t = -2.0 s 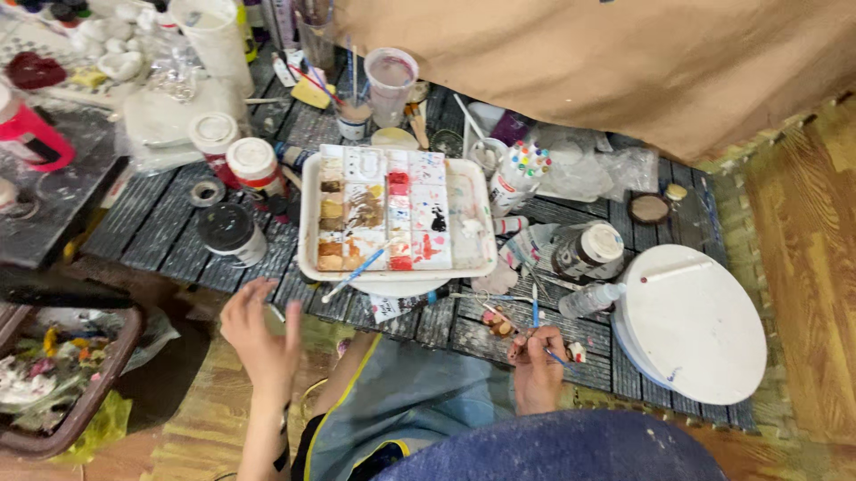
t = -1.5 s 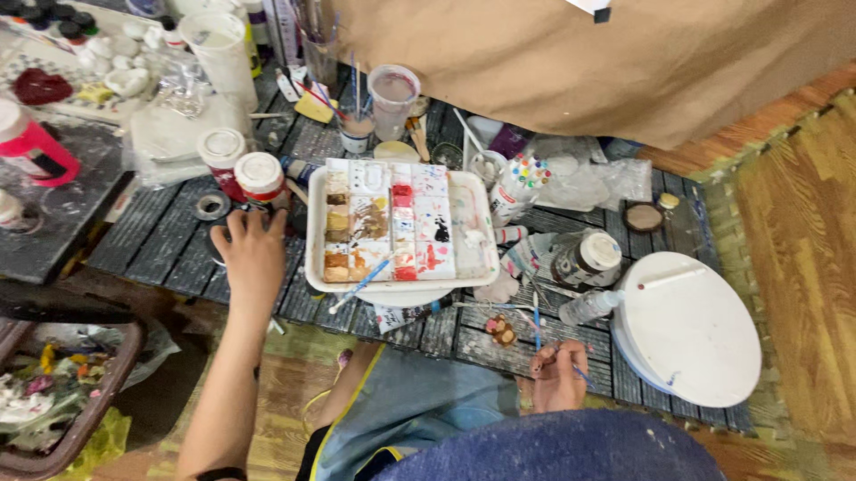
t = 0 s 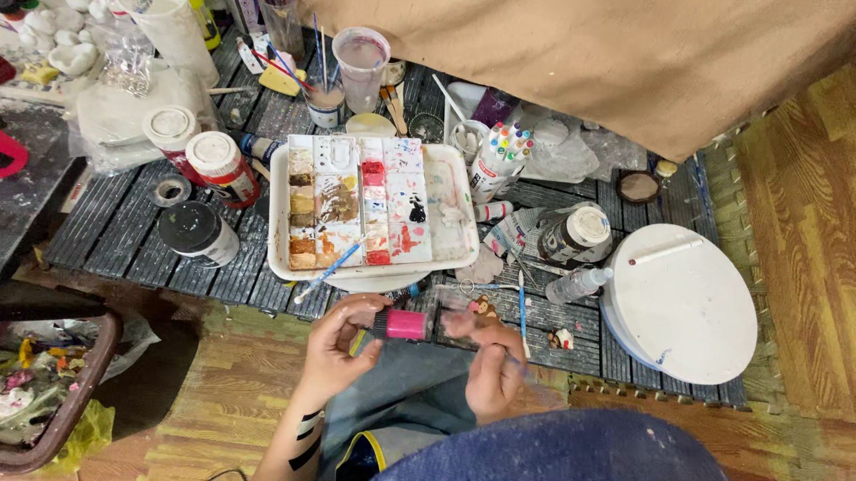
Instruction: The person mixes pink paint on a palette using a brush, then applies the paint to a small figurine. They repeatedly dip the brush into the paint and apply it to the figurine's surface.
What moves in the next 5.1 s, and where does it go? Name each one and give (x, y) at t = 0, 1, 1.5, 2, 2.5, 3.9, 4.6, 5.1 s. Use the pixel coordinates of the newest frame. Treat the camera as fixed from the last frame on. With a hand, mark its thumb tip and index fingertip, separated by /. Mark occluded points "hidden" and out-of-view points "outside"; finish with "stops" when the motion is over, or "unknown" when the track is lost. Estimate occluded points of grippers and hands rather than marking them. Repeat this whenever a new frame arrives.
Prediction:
small pink paint jar: (405, 325) (422, 334) (434, 319) (429, 322) (440, 319) (442, 320) (451, 320) (450, 285)
black jar lid with pink inside: (380, 322) (401, 324) (407, 319) (406, 311) (421, 308) (383, 313) (408, 316) (411, 314)
thin blue detail paintbrush: (519, 367) (456, 355) (474, 328) (470, 337) (472, 335) (477, 330) (486, 332) (481, 295)
left hand: (381, 342)/(378, 307) (400, 312)/(408, 315) (420, 334)/(416, 299) (418, 294)/(395, 313) (426, 329)/(439, 294) (387, 331)/(378, 296) (413, 328)/(404, 296) (418, 296)/(416, 267)
right hand: (493, 346)/(478, 335) (415, 345)/(445, 355) (442, 329)/(465, 331) (428, 337)/(459, 339) (437, 328)/(462, 322) (447, 328)/(472, 321) (459, 326)/(478, 321) (459, 294)/(468, 282)

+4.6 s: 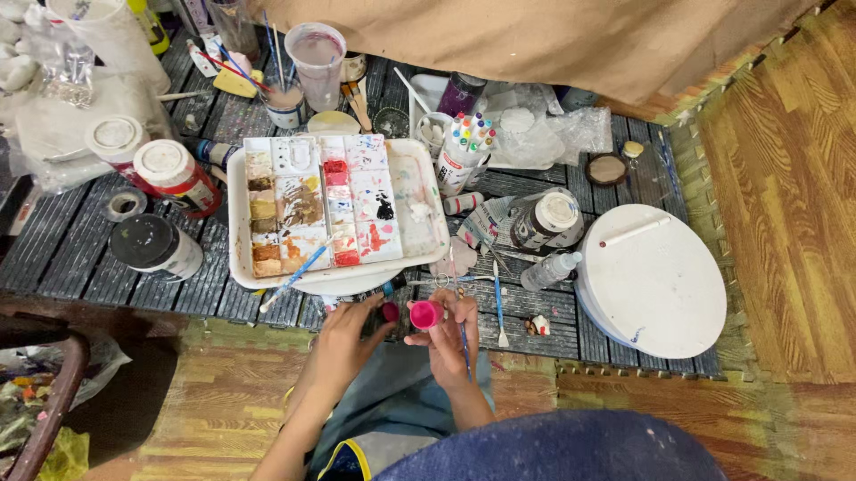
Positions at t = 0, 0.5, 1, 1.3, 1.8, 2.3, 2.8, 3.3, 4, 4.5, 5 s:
small pink paint jar: (425, 315) (422, 280) (356, 213) (310, 167) (321, 161) (331, 151) stops
thin blue detail paintbrush: (461, 325) (454, 287) (403, 221) (421, 214) (413, 194) (399, 194) (395, 190) (391, 191) (390, 193) (393, 193) (397, 187)
left hand: (390, 325)/(378, 294) (389, 294)/(384, 265) (350, 224)/(346, 189) (305, 183)/(295, 154) (309, 176)/(311, 142) (305, 151)/(317, 135) stops
right hand: (433, 321)/(452, 314) (432, 288)/(440, 275) (378, 221)/(390, 211) (414, 185)/(404, 176) (403, 175)/(393, 182) (387, 180)/(385, 184) (383, 176)/(382, 180) (378, 178)/(377, 181) (377, 179)/(377, 182) (379, 178)/(379, 181) (384, 176)/(382, 179)

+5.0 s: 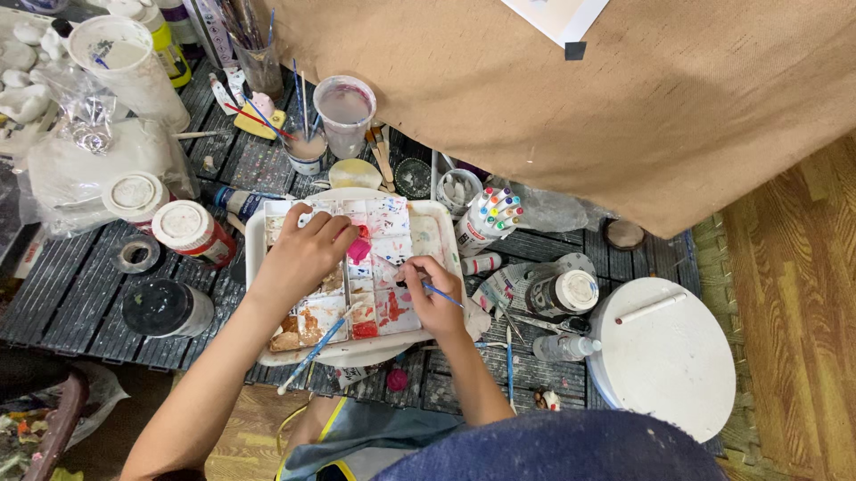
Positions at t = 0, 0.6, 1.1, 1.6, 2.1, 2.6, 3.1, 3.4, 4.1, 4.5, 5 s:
small pink paint jar: (357, 249) (357, 247) (354, 244) (351, 247) (349, 244) (357, 269) (351, 268) stops
thin blue detail paintbrush: (419, 279) (421, 281) (424, 280) (427, 278) (437, 276) (410, 299) (435, 299) (423, 300) (421, 302) (419, 303) (421, 294)
left hand: (333, 243)/(348, 231) (336, 244)/(346, 230) (341, 259)/(346, 231) (347, 267)/(345, 236) (344, 266)/(343, 248) (360, 292)/(353, 278) (357, 291)/(349, 279) (358, 290)/(352, 280) (359, 291)/(347, 278) (361, 289)/(346, 274) (360, 288)/(337, 273)
right hand: (407, 268)/(404, 268) (408, 268)/(407, 265) (410, 265)/(408, 264) (413, 264)/(410, 267) (425, 268)/(422, 262) (398, 288)/(394, 278) (437, 295)/(419, 282) (428, 304)/(418, 293) (422, 306)/(412, 295) (419, 306)/(409, 296) (428, 295)/(414, 287)

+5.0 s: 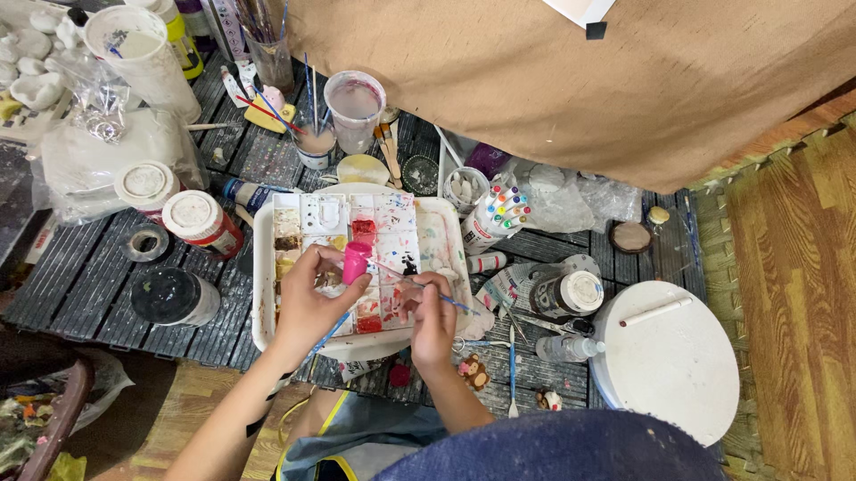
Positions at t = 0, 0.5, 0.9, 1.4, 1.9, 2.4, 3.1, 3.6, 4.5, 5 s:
small pink paint jar: (356, 262) (341, 263) (311, 265) (276, 284) (277, 286) stops
thin blue detail paintbrush: (425, 287) (429, 283) (431, 266) (419, 249) (404, 240) (388, 242) (397, 244) (400, 249) (395, 256) (396, 240)
left hand: (366, 279)/(343, 264) (350, 282)/(329, 262) (323, 285)/(305, 267) (292, 295)/(269, 286) (292, 296)/(270, 287) stops
right hand: (433, 288)/(419, 280) (439, 281)/(423, 276) (417, 259)/(414, 258) (407, 245)/(405, 243) (393, 235)/(395, 235) (375, 242)/(377, 243) (389, 243)/(388, 244) (389, 248)/(388, 247) (387, 258)/(384, 257) (386, 241)/(385, 240)

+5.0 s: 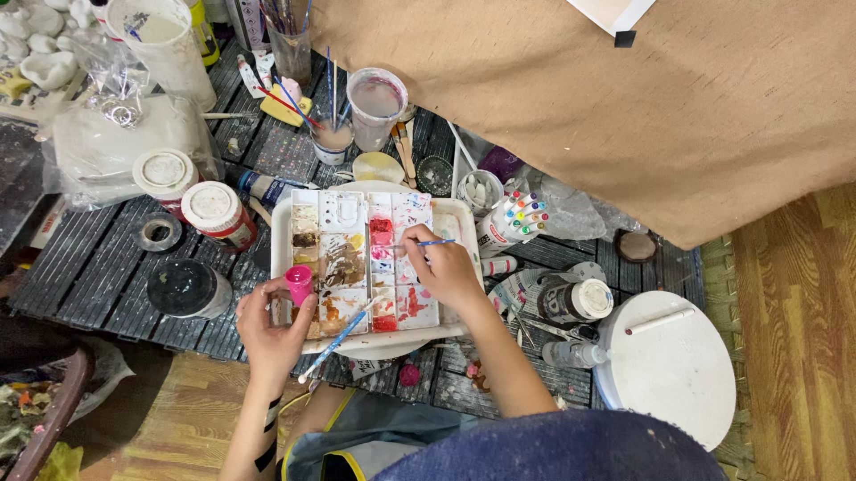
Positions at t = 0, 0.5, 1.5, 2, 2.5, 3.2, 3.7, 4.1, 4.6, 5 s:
thin blue detail paintbrush: (417, 243) (422, 242) (400, 257) (434, 258) (436, 248) (435, 244) (409, 236) (416, 238) (416, 238) (399, 242)
right hand: (407, 243)/(406, 242) (410, 242)/(410, 240) (387, 256)/(389, 254) (422, 255)/(419, 255) (423, 246)/(419, 246) (421, 240)/(419, 242) (396, 236)/(395, 236) (405, 236)/(403, 239) (404, 235)/(404, 233) (386, 242)/(387, 240)

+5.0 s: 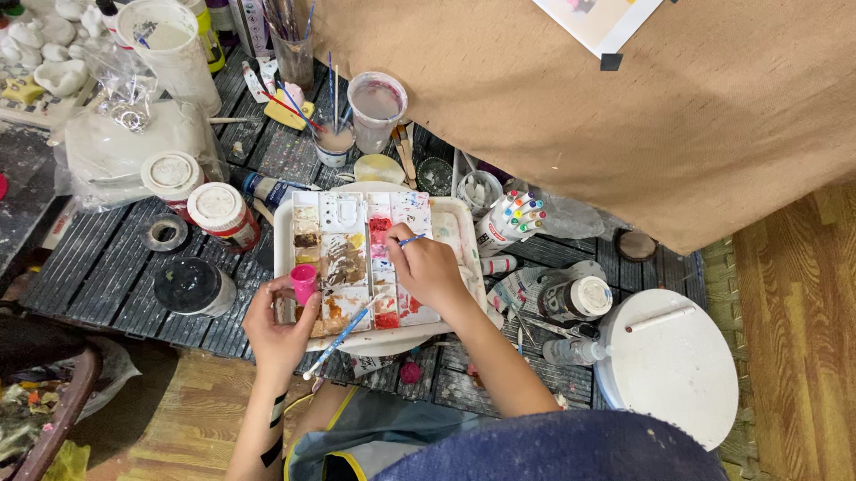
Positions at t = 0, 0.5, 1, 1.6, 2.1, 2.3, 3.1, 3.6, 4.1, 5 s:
thin blue detail paintbrush: (401, 242) (423, 245) (432, 245) (416, 242) (416, 244) (420, 248) (432, 252) (436, 246) stops
right hand: (389, 242)/(390, 240) (415, 243)/(414, 242) (422, 245)/(419, 244) (407, 246)/(408, 238) (407, 247)/(410, 242) (412, 252)/(412, 249) (420, 252)/(419, 252) (423, 246)/(422, 244) (426, 245)/(426, 242) (425, 252)/(423, 252)

